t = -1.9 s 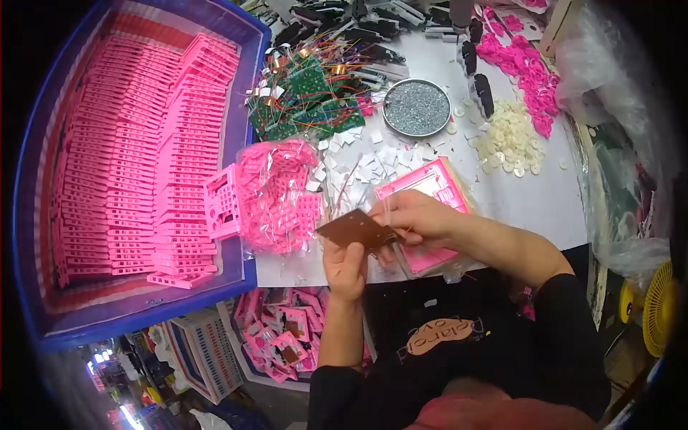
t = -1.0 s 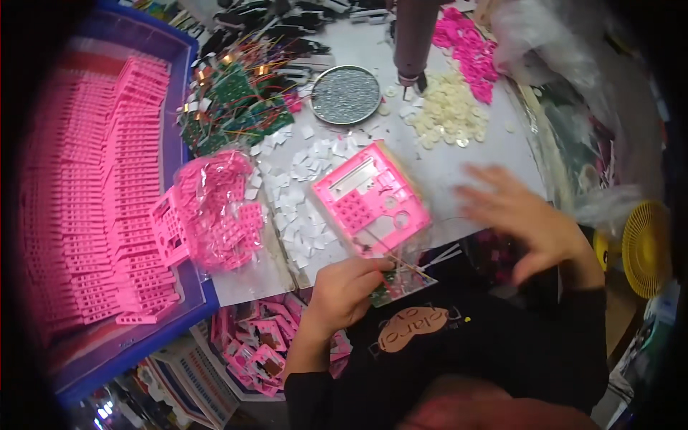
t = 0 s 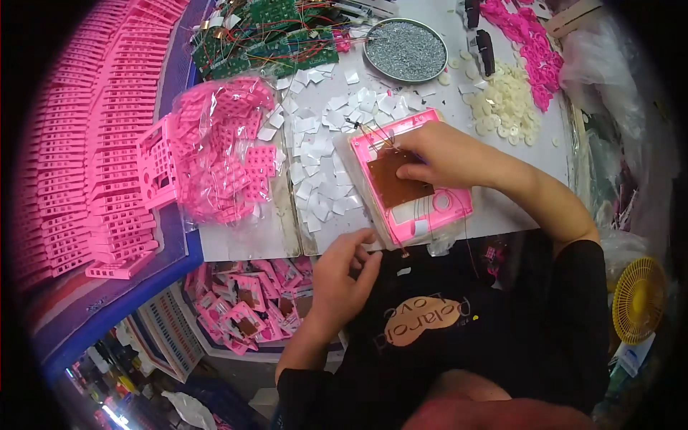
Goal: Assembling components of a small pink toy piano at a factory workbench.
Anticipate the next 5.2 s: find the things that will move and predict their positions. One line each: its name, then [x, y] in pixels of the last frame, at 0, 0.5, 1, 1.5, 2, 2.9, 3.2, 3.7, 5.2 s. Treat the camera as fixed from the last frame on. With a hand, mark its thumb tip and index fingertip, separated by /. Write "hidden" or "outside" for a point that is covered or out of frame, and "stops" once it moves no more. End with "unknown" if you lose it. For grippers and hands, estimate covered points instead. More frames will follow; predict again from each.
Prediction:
grey electric screwdriver: hidden hidden hidden hidden outside [531, 60] [531, 154] [518, 150] [581, 143]
left hand: [372, 257]/[370, 233] [376, 216]/[374, 197] [395, 226]/[392, 197] [403, 56]/[397, 54] [395, 82]/[384, 94] [402, 207]/[402, 201] [401, 209]/[404, 198] [402, 209]/[403, 201] [432, 177]/[430, 161]
right hand: [405, 175]/[391, 156] [399, 181]/[385, 156] [417, 219]/[404, 181] [417, 217]/[400, 180] [412, 213]/[401, 187] [467, 114]/[438, 51] [436, 205]/[441, 163] [428, 196]/[433, 160] [484, 174]/[492, 135]

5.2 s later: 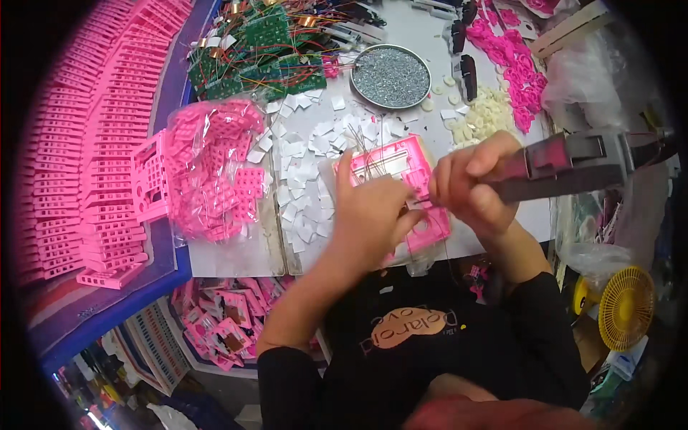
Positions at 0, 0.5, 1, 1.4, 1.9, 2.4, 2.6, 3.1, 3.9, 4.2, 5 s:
grey electric screwdriver: [548, 169] [476, 194] [481, 189] [479, 196] [397, 166] [469, 34] stops
left hand: [409, 202]/[407, 186] [380, 75]/[364, 78] [373, 224]/[366, 224] [375, 232]/[368, 224] [381, 262]/[378, 256] [380, 238]/[376, 237] [369, 235]/[368, 232] [375, 232]/[374, 227] [379, 237]/[375, 232] stops
right hand: [454, 202]/[462, 164] [377, 235]/[383, 212] [377, 244]/[384, 219] [372, 239]/[385, 205] [329, 205]/[338, 189] [396, 232]/[384, 204] [387, 229]/[383, 219] [390, 229]/[388, 221] [396, 235]/[393, 224] [394, 240]/[388, 229] [399, 250]/[391, 240]

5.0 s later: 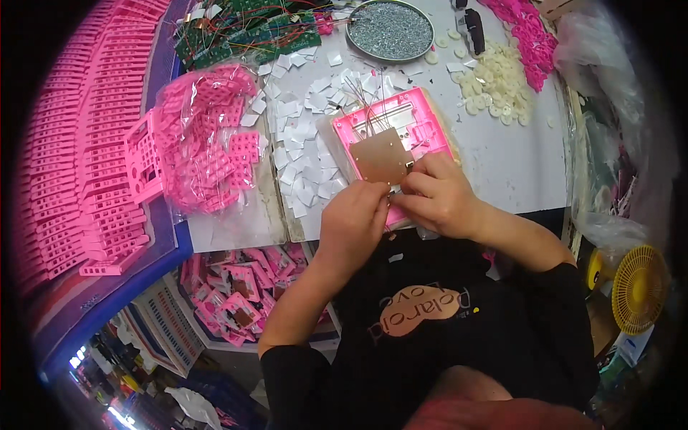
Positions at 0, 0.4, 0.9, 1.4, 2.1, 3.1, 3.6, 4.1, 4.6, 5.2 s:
left hand: [385, 197]/[385, 189] [354, 195]/[350, 188] [366, 239]/[363, 239] [377, 213]/[379, 207] [416, 196]/[426, 183] [418, 216]/[427, 206] [421, 223]/[443, 200] [415, 230]/[448, 198] [368, 123]/[360, 113] [372, 121]/[371, 110]
right hand: [410, 210]/[400, 199] [419, 213]/[400, 198] [411, 218]/[392, 198] [409, 217]/[395, 198] [416, 259]/[408, 246] [447, 203]/[448, 193] [455, 203]/[453, 192] [427, 148]/[425, 137] [389, 117]/[398, 114] [388, 101]/[374, 87]

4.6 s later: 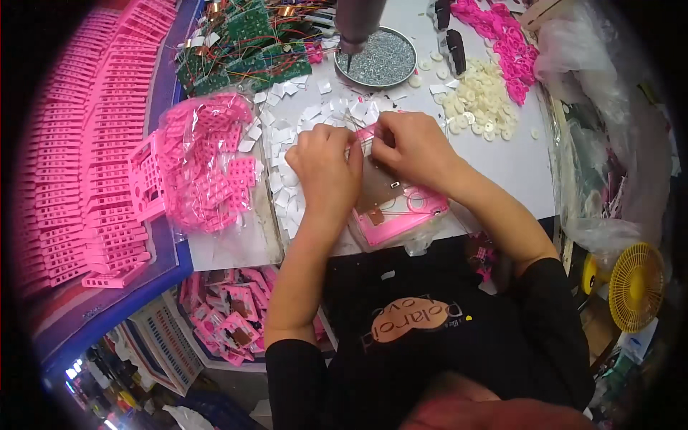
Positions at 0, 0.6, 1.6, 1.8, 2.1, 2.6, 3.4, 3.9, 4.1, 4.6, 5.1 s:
left hand: [358, 147]/[350, 137] [361, 145]/[360, 134] [381, 155]/[381, 153] [385, 157]/[384, 157] [378, 146]/[374, 143] [371, 165]/[370, 160] [379, 152]/[375, 145] stops
right hand: [377, 141]/[386, 137] [376, 125]/[362, 113] [407, 175]/[409, 169] [405, 175]/[407, 166] [405, 176]/[406, 166] [411, 173]/[409, 163] [407, 172]/[404, 163] [398, 158]/[401, 150] [397, 156]/[402, 149] [397, 155]/[397, 149] [411, 176]/[400, 165]

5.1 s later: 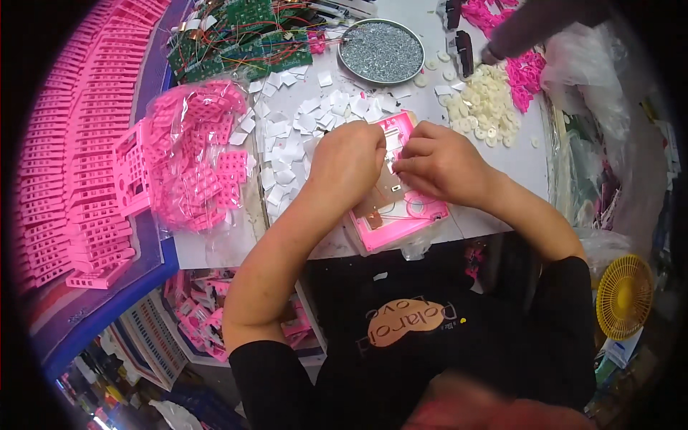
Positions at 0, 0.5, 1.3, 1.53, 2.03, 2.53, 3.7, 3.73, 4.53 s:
black and grey plastic mechanism: [463, 53] [463, 53] [463, 53] [463, 53] [463, 53] [463, 53] [463, 53] [463, 53] [382, 168]
left hand: [379, 150]/[374, 147] [375, 147]/[373, 143] [320, 148]/[313, 144] [346, 144]/[342, 140] [357, 160]/[350, 158] [357, 171]/[357, 166] [362, 177]/[366, 169] [364, 177]/[368, 169] [350, 165]/[349, 159]
right hand: [410, 178]/[399, 166] [402, 175]/[394, 160] [403, 163]/[403, 156] [365, 135]/[368, 127] [386, 167]/[369, 145] [390, 174]/[364, 143] [471, 93]/[462, 74] [481, 74]/[470, 52] [398, 184]/[380, 143]

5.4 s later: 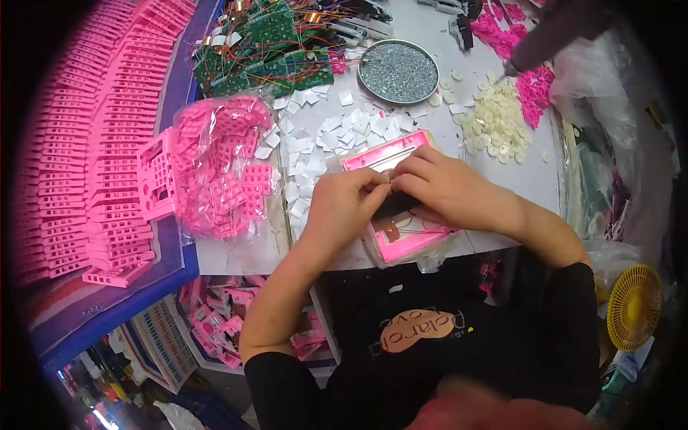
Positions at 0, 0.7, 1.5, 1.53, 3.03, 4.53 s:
grey electric screwdriver: [559, 30] [535, 34] [498, 44] [526, 43] [522, 219] hidden
black and grey plastic mechanism: [396, 201] [410, 187] [410, 187] [410, 187] [400, 204] [398, 162]
left hand: [385, 187]/[383, 180] [377, 136]/[371, 133] [403, 133]/[394, 131] [406, 153]/[398, 150] [395, 222]/[384, 199] [389, 211]/[362, 171]
right hand: [420, 209]/[399, 187] [456, 141]/[449, 99] [477, 33]/[450, 14] [481, 56]/[455, 34] [421, 226]/[425, 196] [401, 143]/[409, 144]

